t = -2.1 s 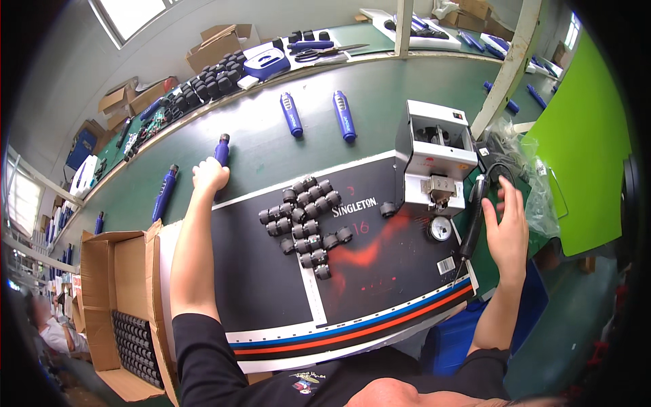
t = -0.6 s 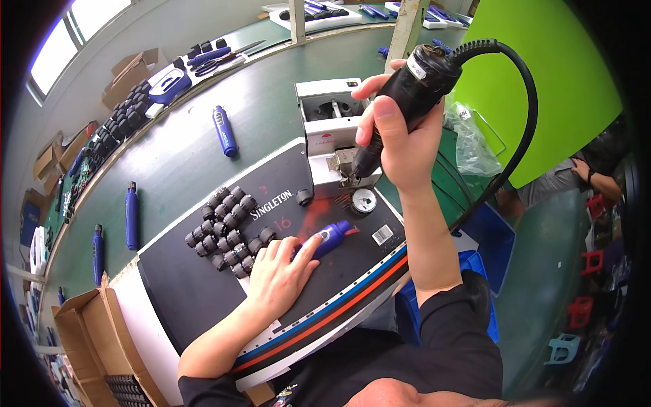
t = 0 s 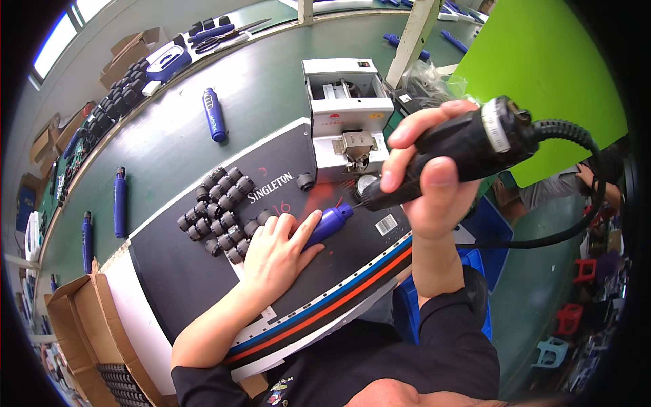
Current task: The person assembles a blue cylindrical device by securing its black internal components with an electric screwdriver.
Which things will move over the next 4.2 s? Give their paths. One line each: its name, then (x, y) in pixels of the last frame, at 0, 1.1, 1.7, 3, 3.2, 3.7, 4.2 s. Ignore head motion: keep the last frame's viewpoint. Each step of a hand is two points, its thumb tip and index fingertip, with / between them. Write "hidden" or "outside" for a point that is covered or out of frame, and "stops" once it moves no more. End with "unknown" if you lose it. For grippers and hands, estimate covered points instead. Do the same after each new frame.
black electric screwdriver: (448, 155) (461, 151) (429, 178) (437, 221) (442, 223) (445, 216) (466, 179)
blue cylindrical device: (321, 227) (322, 230) (317, 246) (320, 267) (320, 267) (315, 254) (321, 233)
left hand: (318, 248)/(318, 213) (321, 254)/(318, 215) (310, 242)/(309, 234) (320, 244)/(313, 237) (315, 243)/(314, 234) (329, 253)/(318, 230) (315, 248)/(309, 213)
right hand: (437, 170)/(447, 97) (466, 165)/(454, 88) (460, 201)/(442, 108) (451, 286)/(461, 149) (462, 283)/(480, 156) (471, 275)/(478, 147) (484, 194)/(471, 110)

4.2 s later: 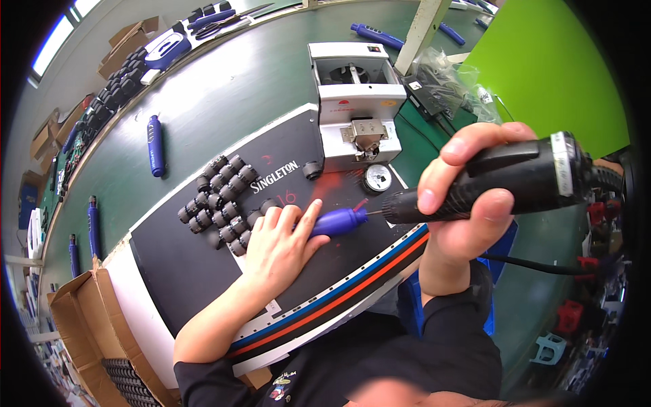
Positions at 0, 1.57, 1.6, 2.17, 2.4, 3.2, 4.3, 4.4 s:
black electric screwdriver: (488, 181) (443, 139) (438, 138) (422, 149) stops
blue cylindrical device: (328, 224) (297, 193) (291, 178) (269, 146) (239, 176) (214, 238) (215, 254) (216, 256)
black end cap: (312, 170) (312, 170) (312, 170) (312, 170) (302, 180) (260, 222) (267, 226) (268, 226)
left hand: (321, 240)/(316, 204) (309, 210)/(291, 184) (307, 197)/(283, 174) (290, 158)/(270, 146) (259, 164)/(252, 153) (228, 250)/(225, 215) (238, 251)/(229, 224) (241, 252)/(231, 225)
right hand: (511, 203)/(496, 106) (446, 110)/(443, 110) (437, 113)/(437, 115) (339, 165)/(340, 155) (311, 178)/(306, 160) (265, 234)/(256, 207) (267, 225)/(281, 221) (266, 225)/(283, 220)

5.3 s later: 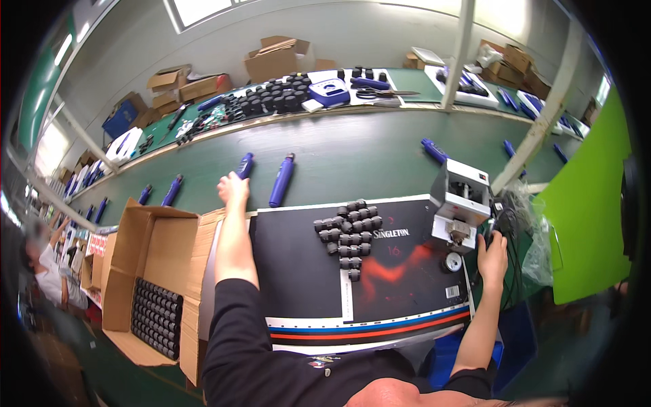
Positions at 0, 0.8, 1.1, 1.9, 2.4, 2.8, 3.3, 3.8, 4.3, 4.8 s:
black electric screwdriver: (485, 244) (538, 220) (506, 208) (498, 233) (480, 228) (483, 229) (494, 234) (505, 241) (503, 245) (498, 248)
blue cylindrical device: (242, 170) (421, 262) (421, 262) (416, 255) (413, 257) (414, 257) (416, 273) stops
left hand: (246, 180)/(232, 178) (399, 276)/(405, 251) (399, 279)/(409, 256) (403, 269)/(411, 248) (403, 271)/(411, 249) (405, 271)/(414, 246) (425, 268)/(425, 259) (420, 255)/(426, 251) (415, 253)/(424, 245) (424, 262)/(437, 246)
right hand: (482, 237)/(493, 233) (521, 218)/(546, 189) (486, 206)/(506, 183) (480, 243)/(505, 213) (462, 235)/(476, 210) (461, 235)/(474, 213) (488, 250)/(503, 211) (515, 248)/(526, 219) (511, 255)/(524, 223) (497, 264)/(516, 229)

